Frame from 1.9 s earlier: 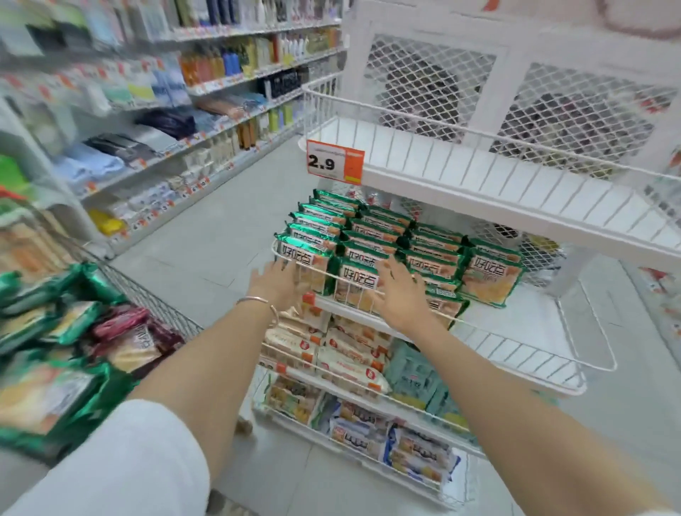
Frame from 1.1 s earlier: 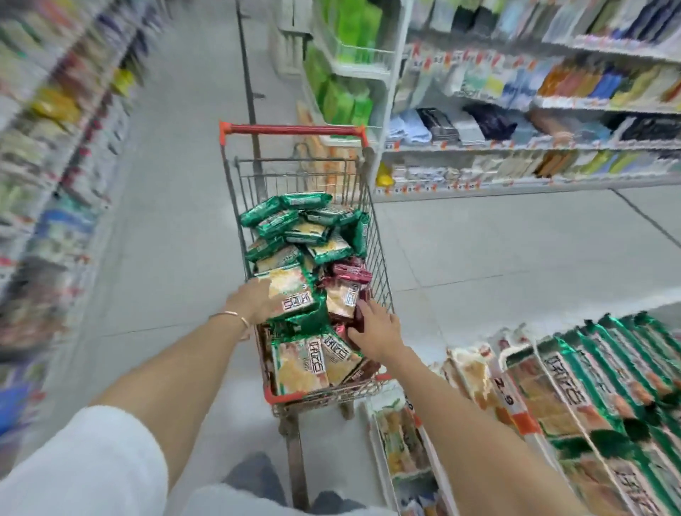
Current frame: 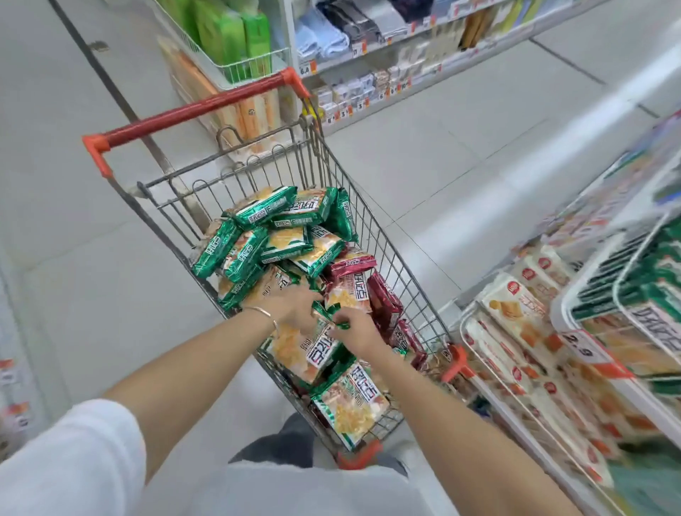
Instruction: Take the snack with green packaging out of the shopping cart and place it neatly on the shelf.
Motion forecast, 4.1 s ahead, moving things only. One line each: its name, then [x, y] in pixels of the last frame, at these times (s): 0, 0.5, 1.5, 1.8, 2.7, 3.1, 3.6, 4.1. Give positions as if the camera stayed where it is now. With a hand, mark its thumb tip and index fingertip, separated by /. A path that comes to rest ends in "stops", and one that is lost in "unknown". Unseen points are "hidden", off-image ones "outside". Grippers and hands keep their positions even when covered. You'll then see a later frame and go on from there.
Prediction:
green cracker packet: [305, 344] [299, 301] [329, 317] [334, 325] outside outside outside outside
green cracker packet: [351, 402] [352, 402] [373, 308] [377, 308] outside outside outside outside
left hand: [310, 325]/[324, 297] [291, 317]/[294, 305] [349, 273]/[342, 292] [364, 299]/[350, 307] outside/[618, 403] outside outside outside
right hand: [330, 334]/[335, 330] [378, 382]/[380, 379] [391, 283]/[384, 283] [391, 278]/[417, 269] [658, 400]/[619, 407] outside outside outside

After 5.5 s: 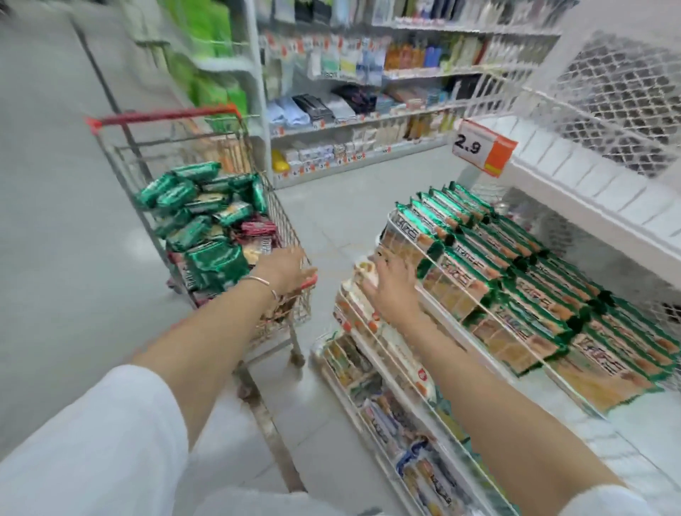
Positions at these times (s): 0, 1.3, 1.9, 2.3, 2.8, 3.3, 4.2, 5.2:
green cracker packet: hidden [251, 298] [234, 233] [194, 218] [187, 208] [183, 194] [233, 246] hidden
green cracker packet: [223, 181] [223, 181] [223, 181] [223, 181] [234, 182] [217, 186] [240, 218] [648, 387]
left hand: [315, 270]/[298, 260] [186, 234]/[185, 238] [232, 228]/[215, 230] [195, 210]/[187, 235] [173, 196]/[187, 216] [172, 175]/[201, 199] [233, 210]/[235, 231] [630, 389]/[601, 311]
right hand: [363, 276]/[372, 259] [263, 297]/[260, 286] [233, 224]/[236, 223] [228, 169]/[239, 188] [240, 182]/[250, 189] [199, 158]/[199, 163] [247, 208]/[254, 227] [643, 396]/[674, 384]

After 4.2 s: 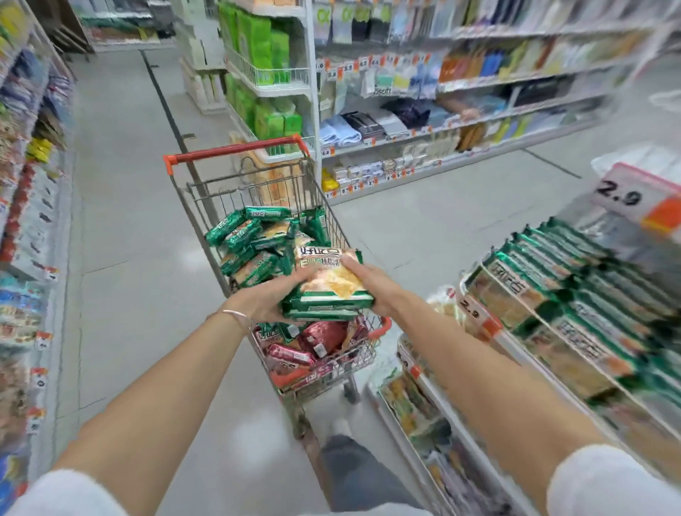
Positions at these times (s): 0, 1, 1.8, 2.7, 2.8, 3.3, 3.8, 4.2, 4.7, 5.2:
green cracker packet: [322, 309] hidden outside outside outside hidden hidden hidden hidden hidden
green cracker packet: [330, 277] outside outside outside stops
left hand: [324, 270]/[323, 289] outside outside outside [649, 393]/[623, 376] [377, 333]/[369, 347] [278, 301]/[276, 320] [240, 275]/[247, 287] [223, 258]/[229, 269] [233, 245]/[236, 255]
right hand: [335, 263]/[337, 279] outside outside outside outside [465, 368]/[459, 350] [338, 308]/[338, 300] [313, 274]/[312, 269] [276, 204]/[285, 220] [287, 222]/[285, 225]

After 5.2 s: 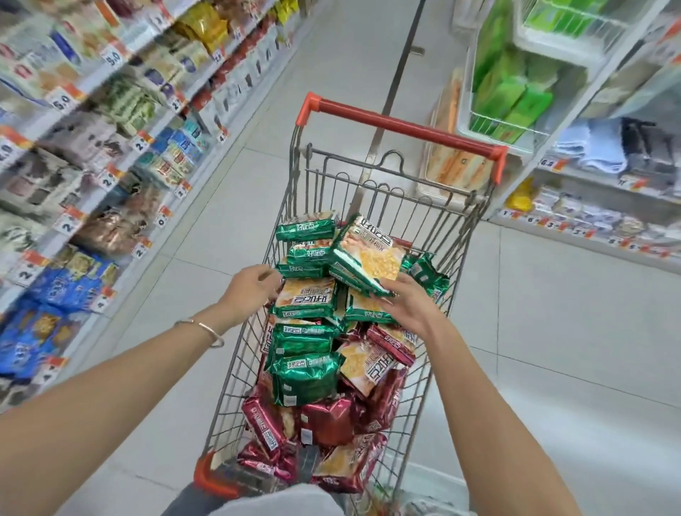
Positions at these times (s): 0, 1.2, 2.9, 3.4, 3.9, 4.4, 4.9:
green cracker packet: [368, 255] [369, 287] hidden hidden hidden hidden hidden
left hand: [282, 273]/[282, 284] [295, 267]/[276, 271] unknown
right hand: [375, 283]/[381, 272] [391, 315]/[389, 306] unknown

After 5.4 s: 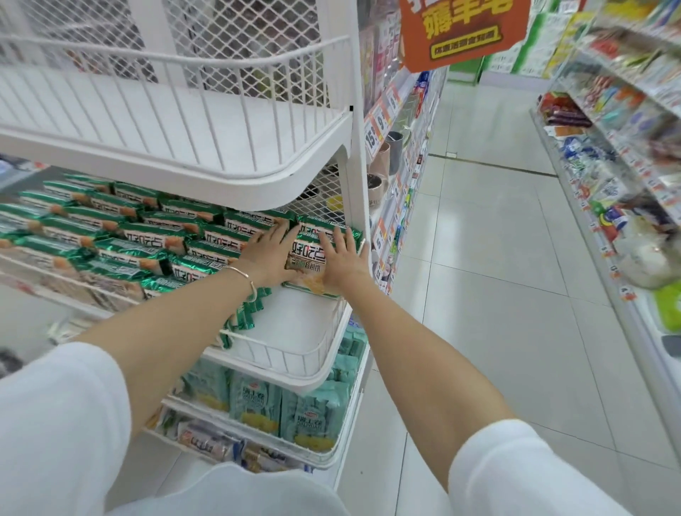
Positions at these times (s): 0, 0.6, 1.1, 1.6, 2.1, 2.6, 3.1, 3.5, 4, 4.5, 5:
green cracker packet: [309, 264] [323, 254] stops
green cracker packet: hidden hidden outside outside outside outside outside outside outside outside [33, 315]
left hand: [303, 272]/[296, 221] [79, 303]/[65, 280] outside outside outside outside outside outside outside outside outside/[21, 312]
right hand: [328, 271]/[322, 228] [164, 314]/[170, 274] outside outside outside outside outside outside outside outside [39, 300]/[46, 313]

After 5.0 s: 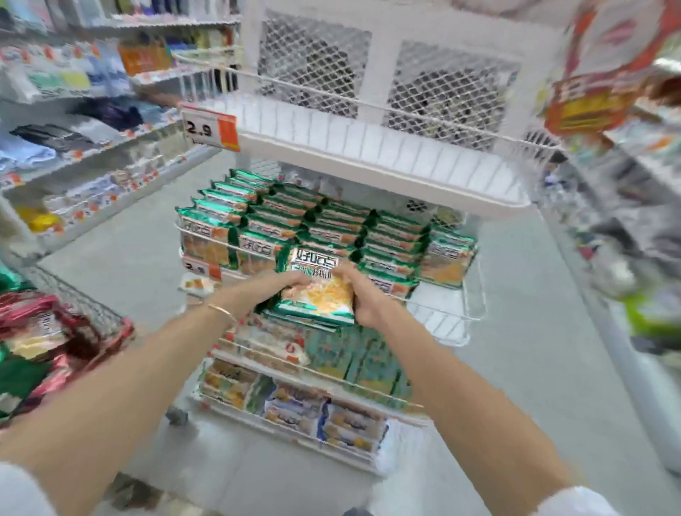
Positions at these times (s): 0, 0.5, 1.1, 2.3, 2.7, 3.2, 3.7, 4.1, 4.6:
green cracker packet: [303, 316] [461, 296] [461, 263] [460, 260] [460, 260] hidden hidden hidden hidden
green cracker packet: [316, 284] [471, 277] [452, 284] [461, 282] [459, 287] hidden hidden hidden hidden
left hand: [320, 274]/[301, 282] [479, 279]/[456, 264] [443, 300]/[432, 251] [432, 270]/[424, 255] [263, 293]/[252, 280] outside outside outside outside
right hand: [328, 273]/[325, 283] [480, 270]/[487, 267] [463, 290]/[474, 259] [448, 269]/[456, 248] [326, 281]/[325, 260] [99, 341]/[95, 311] outside outside outside

